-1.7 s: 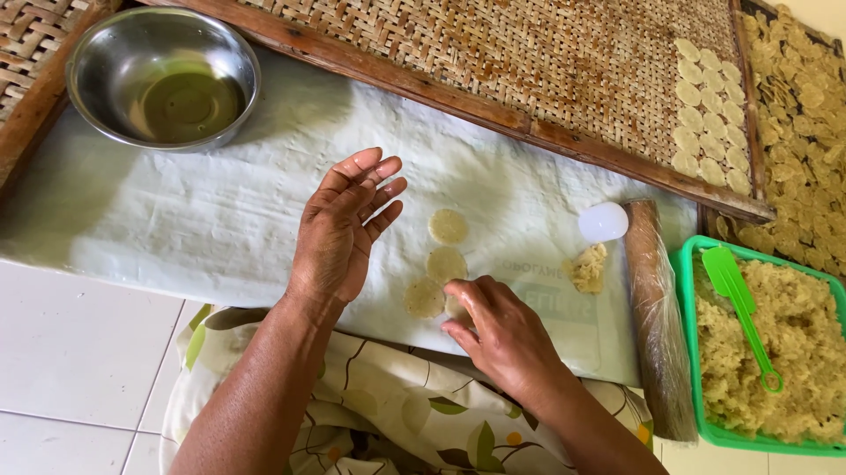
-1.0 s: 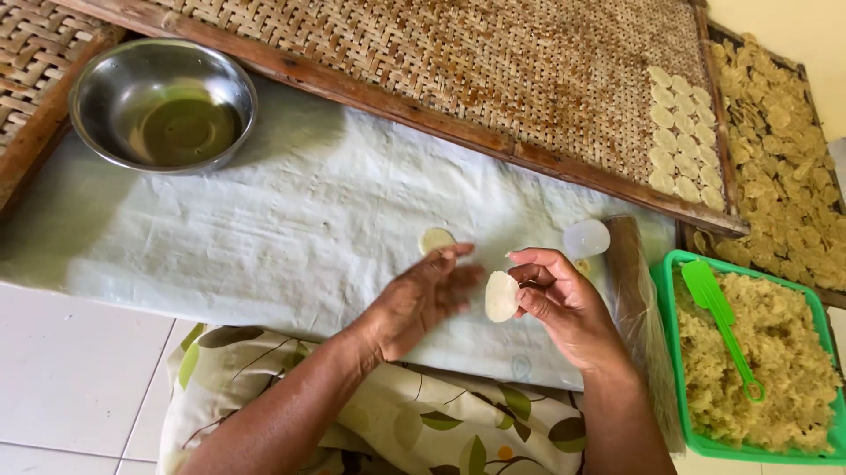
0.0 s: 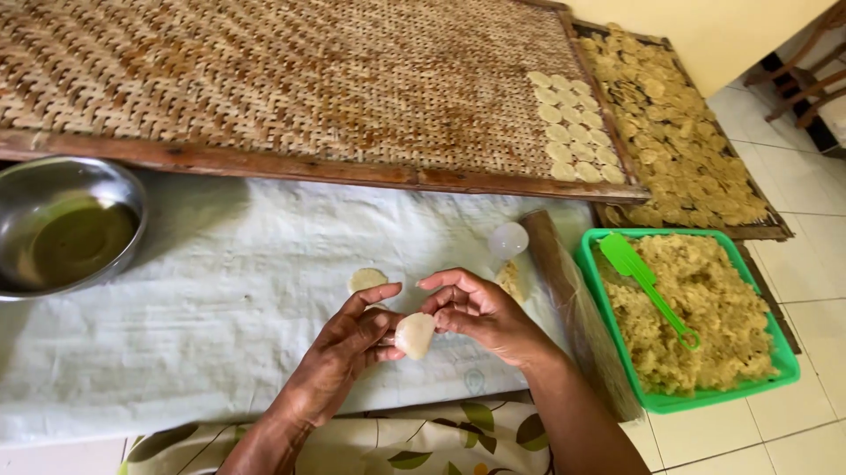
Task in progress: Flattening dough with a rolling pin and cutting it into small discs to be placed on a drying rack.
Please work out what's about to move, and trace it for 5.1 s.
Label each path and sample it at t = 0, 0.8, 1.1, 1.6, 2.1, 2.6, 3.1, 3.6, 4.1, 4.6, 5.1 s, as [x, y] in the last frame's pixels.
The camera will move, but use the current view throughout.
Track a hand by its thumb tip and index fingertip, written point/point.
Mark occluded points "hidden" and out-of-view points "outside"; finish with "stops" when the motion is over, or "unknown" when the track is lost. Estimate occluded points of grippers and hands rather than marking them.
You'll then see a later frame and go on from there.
thin dough disc: [415, 335] [515, 163] [514, 164] [532, 167] [537, 161] [537, 165] [545, 168] stops
thin dough disc: [368, 356] [368, 356] [368, 356] [368, 356] [368, 356] [368, 356] [368, 356] [368, 356] [375, 350] [383, 345] [401, 312]
left hand: [380, 319]/[397, 290] [356, 284]/[378, 263] [355, 282]/[378, 261] [357, 281]/[377, 262] [359, 281]/[377, 261] [359, 280]/[379, 262] [338, 273]/[355, 251] [217, 265]/[213, 237] [216, 265]/[212, 237] [221, 267]/[223, 238] [330, 280]/[344, 265]
right hand: [438, 316]/[423, 288] [525, 159]/[522, 142] [530, 155]/[530, 142] [552, 163]/[548, 152] [555, 157]/[554, 143] [561, 164]/[551, 151] [555, 161]/[556, 154] [435, 286]/[434, 277] [354, 384]/[352, 366] [382, 348]/[363, 332] [404, 313]/[388, 299]

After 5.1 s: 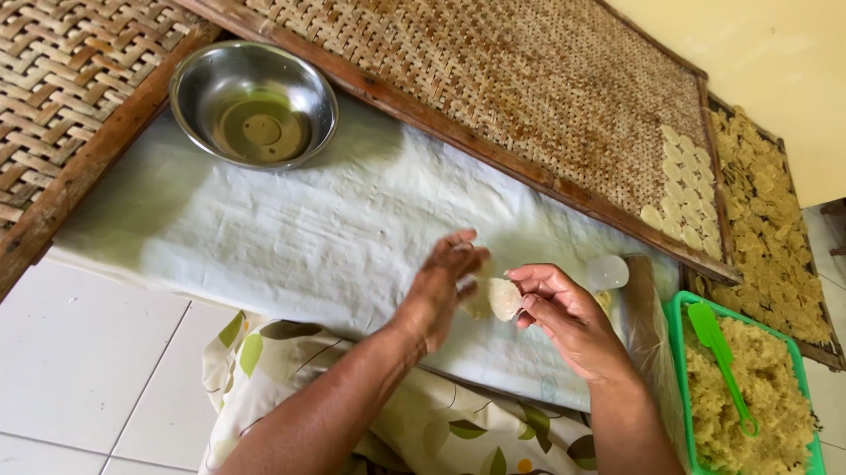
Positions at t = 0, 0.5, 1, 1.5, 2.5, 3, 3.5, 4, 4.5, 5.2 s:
thin dough disc: [504, 298] [512, 283] [506, 284] [502, 295] [646, 172] [649, 180] stops
left hand: [464, 244]/[472, 235] [474, 249]/[496, 247] [488, 249]/[506, 244] [503, 264]/[508, 256] [497, 242]/[506, 242] [484, 247]/[494, 248] [484, 249]/[495, 251] [482, 261]/[493, 256] [483, 263]/[492, 257] [474, 252]/[484, 245]
right hand: [524, 299]/[510, 281] [530, 297]/[531, 264] [526, 298]/[511, 287] [525, 292]/[523, 267] [667, 171]/[663, 159] [670, 179]/[668, 169] [674, 188]/[667, 173] [664, 183]/[666, 170] [671, 186]/[670, 173] [677, 186]/[664, 175]

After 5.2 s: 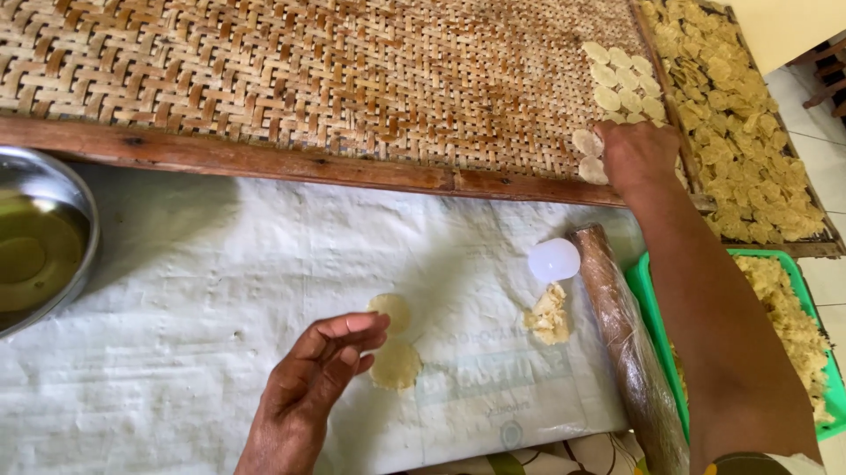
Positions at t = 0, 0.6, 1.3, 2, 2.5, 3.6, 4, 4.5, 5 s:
thin dough disc: [395, 364] [395, 364] [386, 348] [430, 349] [419, 325] [448, 321] [570, 131] [584, 102] [592, 110]
left hand: [350, 349]/[370, 323] [194, 319]/[189, 290] [198, 324]/[201, 296] [354, 333]/[371, 307] [332, 335]/[371, 306] [372, 374]/[382, 317] [341, 338]/[367, 301] [329, 335]/[354, 310] [323, 338]/[349, 314]
right hand: [618, 144]/[602, 132] [443, 342]/[452, 335] [380, 393]/[362, 367] [444, 356]/[428, 328] [464, 365]/[449, 326] [472, 327]/[456, 289] [586, 123]/[580, 98] [605, 93]/[602, 78] [616, 104]/[613, 88]

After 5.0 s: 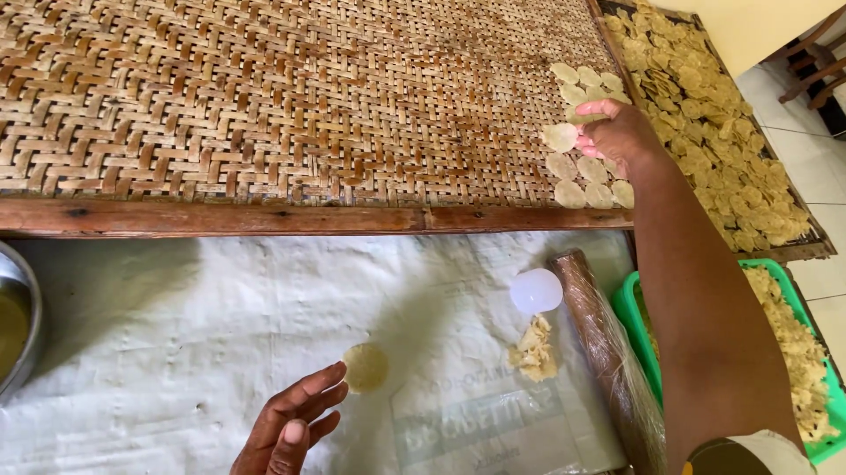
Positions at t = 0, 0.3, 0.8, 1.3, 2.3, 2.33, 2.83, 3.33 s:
thin dough disc: [364, 367] [364, 367] [364, 367] [364, 367] [361, 376] [362, 376] [384, 353] [400, 339]
left hand: [290, 418]/[323, 379] [288, 415]/[324, 380] [282, 418]/[316, 383] [106, 452]/[97, 397] [113, 443]/[103, 395] [115, 442]/[104, 395] [123, 438]/[122, 390] [133, 447]/[134, 399]
right hand: [583, 131]/[578, 114] [586, 135]/[577, 113] [590, 143]/[565, 123] [502, 208]/[501, 201] [361, 412]/[341, 397] [361, 406]/[340, 391] [390, 372]/[368, 352] [410, 356]/[394, 324]

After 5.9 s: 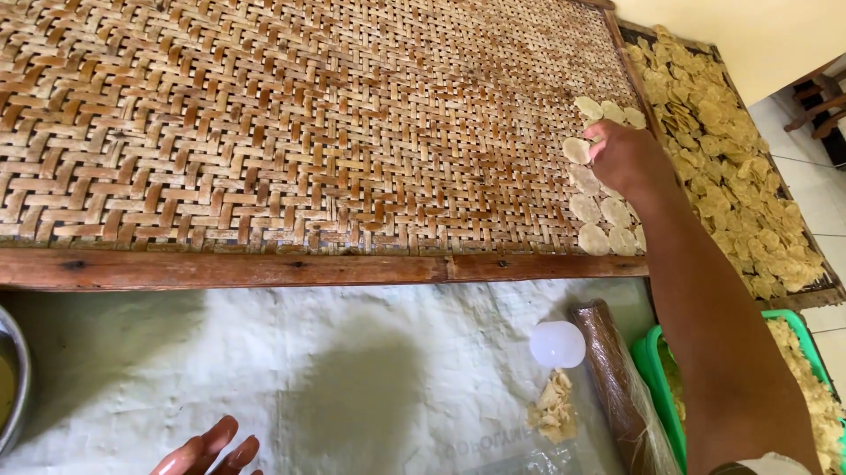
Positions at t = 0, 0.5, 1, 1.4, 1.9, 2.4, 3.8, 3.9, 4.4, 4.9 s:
lump of dough scraps: [553, 408] [553, 408] [553, 408] [553, 408] [553, 408] [553, 408] [520, 381] [514, 398] [468, 417] [416, 439]
right hand: [600, 158]/[587, 139] [602, 155]/[577, 132] [606, 149]/[594, 141] [352, 259]/[311, 201] [99, 376]/[39, 368] [123, 433]/[58, 394] [516, 402]/[527, 364] [509, 418]/[516, 376] [517, 466]/[480, 375] outside

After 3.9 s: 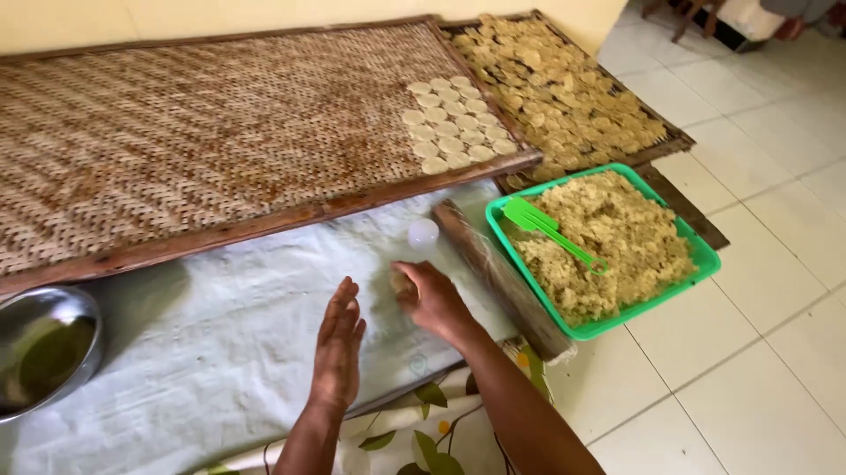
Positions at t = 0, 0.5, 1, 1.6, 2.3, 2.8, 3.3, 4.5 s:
lump of dough scraps: [400, 284] [367, 306] [330, 330] [321, 328] [309, 327] stops
green plastic spatula: [551, 232] [551, 232] [551, 232] [553, 215] [555, 244] [524, 247] [551, 247] [539, 253]
left hand: [348, 306]/[346, 280] [335, 322]/[347, 288] [299, 313]/[327, 302] [342, 329]/[329, 297] [252, 341]/[259, 315] [261, 344]/[268, 319] [250, 353]/[260, 327] [261, 363]/[271, 338]
right hand: [401, 298]/[392, 266] [343, 287]/[329, 258] [353, 339]/[342, 292] [547, 225]/[545, 194] [556, 244]/[562, 233] [529, 251]/[532, 239] [568, 259]/[555, 232] [551, 269]/[544, 253]

